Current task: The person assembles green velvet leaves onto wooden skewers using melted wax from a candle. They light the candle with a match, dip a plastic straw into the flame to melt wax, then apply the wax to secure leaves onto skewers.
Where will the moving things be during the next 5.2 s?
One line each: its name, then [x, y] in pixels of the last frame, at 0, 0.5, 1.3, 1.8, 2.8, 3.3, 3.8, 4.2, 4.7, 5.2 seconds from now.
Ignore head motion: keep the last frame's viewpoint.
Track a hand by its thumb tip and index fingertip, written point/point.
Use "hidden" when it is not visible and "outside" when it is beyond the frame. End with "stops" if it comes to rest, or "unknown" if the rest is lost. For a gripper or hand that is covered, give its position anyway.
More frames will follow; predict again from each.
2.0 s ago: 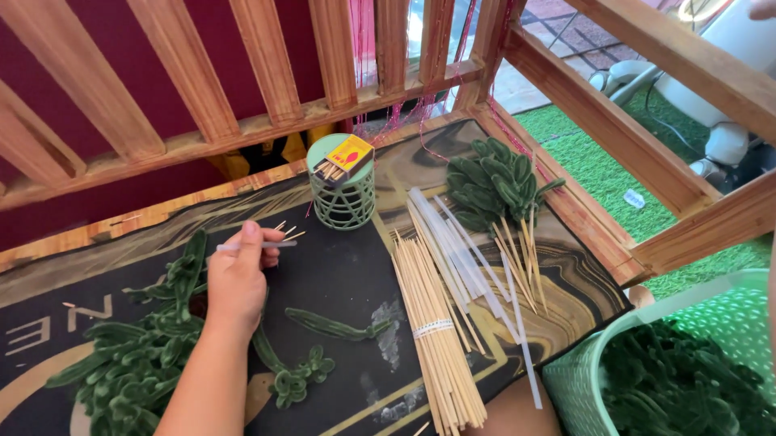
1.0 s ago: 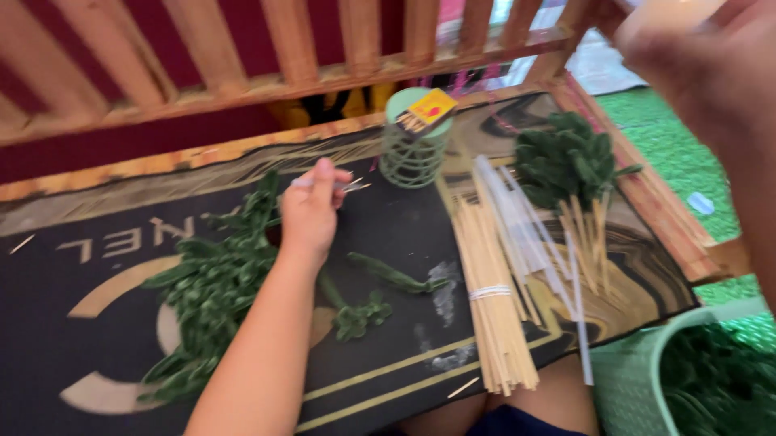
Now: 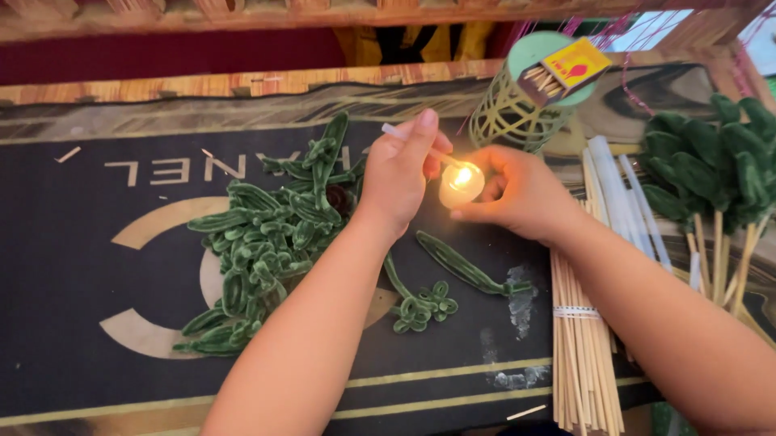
long translucent glue stick: [695, 271] [695, 271] [695, 271] [695, 271] [695, 271] [695, 271] [695, 271] [687, 388] [723, 301] hidden
long translucent glue stick: [646, 214] [646, 214] [646, 214] [646, 214] [708, 282] [684, 282] [660, 283] stops
right hand: [451, 213]/[461, 166] [457, 216]/[460, 176] [457, 217]/[457, 173] [457, 216]/[458, 172] [582, 209]/[587, 211] unknown

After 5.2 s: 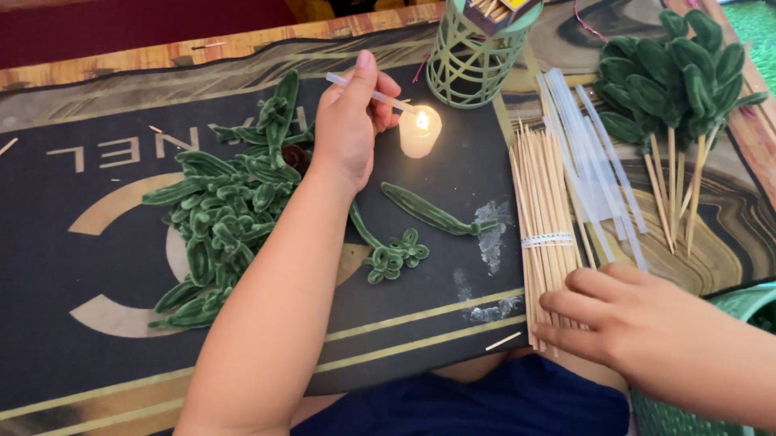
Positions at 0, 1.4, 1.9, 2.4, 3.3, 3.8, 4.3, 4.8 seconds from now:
short translucent glue stick: [371, 93] [370, 96] [373, 100] [371, 100] [373, 100] [374, 90] [398, 111] [413, 127]
wooden skewer: hidden [620, 286] [520, 226] [525, 231] [527, 226] [516, 211] [516, 212] [525, 218]
left hand: [364, 56]/[394, 94] [368, 60]/[396, 98] [373, 64]/[400, 101] [372, 65]/[397, 104] [376, 66]/[400, 99] [380, 54]/[397, 95] [428, 82]/[435, 109] [457, 109]/[445, 116]
right hand: [583, 347]/[537, 325] [601, 191]/[564, 169] [477, 160]/[459, 150] [477, 147]/[460, 143] [481, 161]/[462, 133] [476, 146]/[465, 136] [474, 148]/[461, 140] [481, 143]/[466, 136]

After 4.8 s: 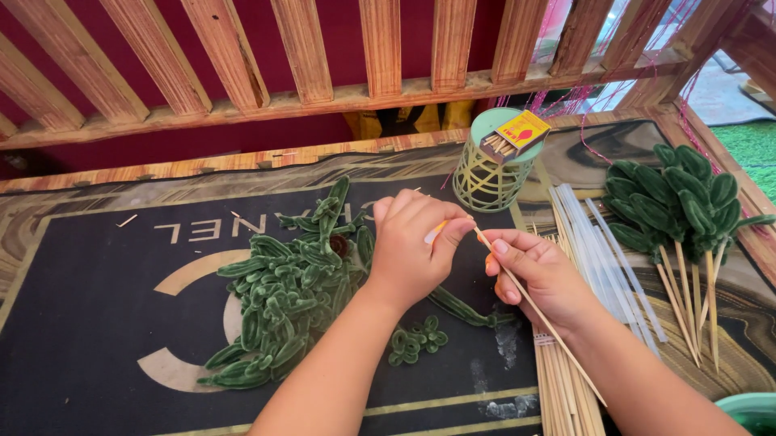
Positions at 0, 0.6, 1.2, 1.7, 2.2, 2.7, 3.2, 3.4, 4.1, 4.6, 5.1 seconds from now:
short translucent glue stick: [436, 231] [441, 254] [417, 234] [476, 265] [353, 207] [351, 193] [356, 193] [358, 202] [388, 198] [421, 220] [410, 250]
wooden skewer: [538, 314] [543, 311] [548, 290] [578, 262] [557, 256] [552, 259] [534, 296] [520, 321] [514, 346] [535, 351] [546, 324]
green velvet leaf: hidden hidden hidden [367, 246] hidden hidden hidden hidden [443, 241] [478, 259] [497, 286]
left hand: [471, 221]/[462, 225] [467, 220]/[470, 214] [440, 205]/[454, 187] [487, 287]/[480, 281] [367, 247]/[365, 234] [360, 236]/[363, 227] [376, 237]/[371, 223] [373, 239]/[373, 225] [441, 224]/[401, 212] [478, 249]/[433, 249] [492, 287]/[423, 285]
right hand: [497, 244]/[485, 236] [502, 244]/[488, 237] [523, 235]/[502, 221] [578, 203]/[559, 193] [554, 214]/[533, 198] [548, 218]/[528, 201] [514, 244]/[493, 230] [495, 268]/[475, 254] [487, 290]/[469, 273] [501, 300]/[512, 306] [525, 336]/[545, 334]

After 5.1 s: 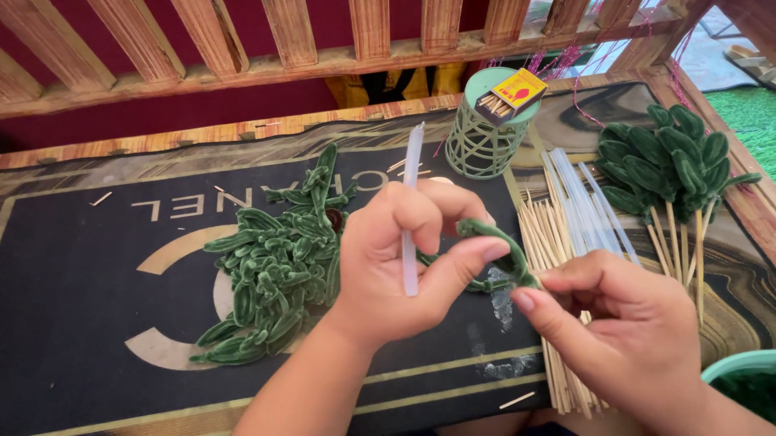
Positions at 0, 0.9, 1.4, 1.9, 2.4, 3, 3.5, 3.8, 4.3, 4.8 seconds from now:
short translucent glue stick: [410, 208] [434, 221] [431, 211] [447, 209] [449, 210] [388, 171] [444, 204] [432, 193] [442, 202] [387, 145]
wooden skewer: [544, 286] [565, 253] [575, 262] [574, 263] [636, 275] [619, 262] [537, 251] [544, 251] [576, 261] [587, 245]
green velvet leaf: [500, 246] [517, 252] [521, 243] [520, 256] [516, 262] [500, 245] [498, 243] [506, 235] [502, 231] [512, 190]
left hand: [497, 244]/[425, 245] [514, 262]/[446, 255] [514, 247]/[445, 242] [510, 249]/[452, 228] [506, 242]/[451, 225] [446, 195]/[396, 184] [490, 252]/[450, 240] [493, 231]/[439, 223] [499, 229]/[459, 230] [339, 141]/[396, 137]
right hand: [524, 299]/[543, 295] [552, 260]/[563, 247] [544, 267]/[574, 258] [552, 265]/[575, 263] [541, 275]/[570, 273] [526, 262]/[552, 262] [529, 265]/[541, 253] [525, 266]/[538, 247] [520, 254]/[542, 245] [532, 212]/[548, 225]

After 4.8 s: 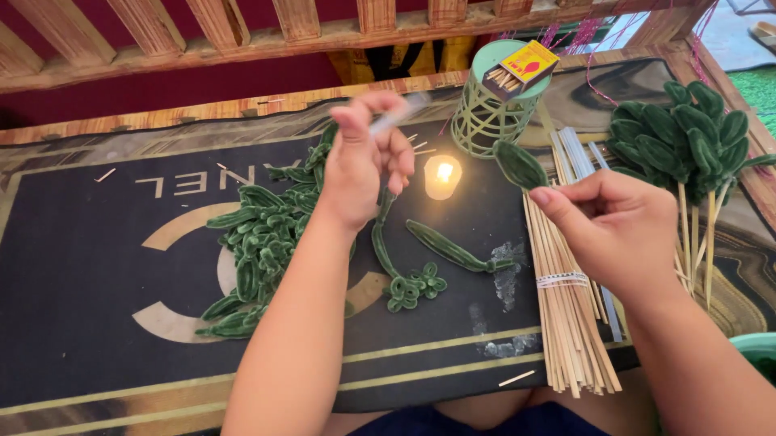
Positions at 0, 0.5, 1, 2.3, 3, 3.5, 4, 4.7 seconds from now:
short translucent glue stick: [390, 117] [403, 156] [407, 157] [422, 135] stops
wooden skewer: [594, 224] [587, 225] [580, 220] stops
green velvet leaf: [519, 166] [502, 169] [496, 167] stops
left hand: [341, 111]/[400, 111] [409, 120]/[416, 155] [419, 121]/[425, 157] [433, 131]/[440, 126] [419, 122]/[432, 136] [419, 124]/[432, 144] [425, 124]/[441, 143] [424, 125]/[440, 144]
right hand: [539, 190]/[555, 204] [521, 188]/[539, 206] [514, 186]/[531, 202] stops

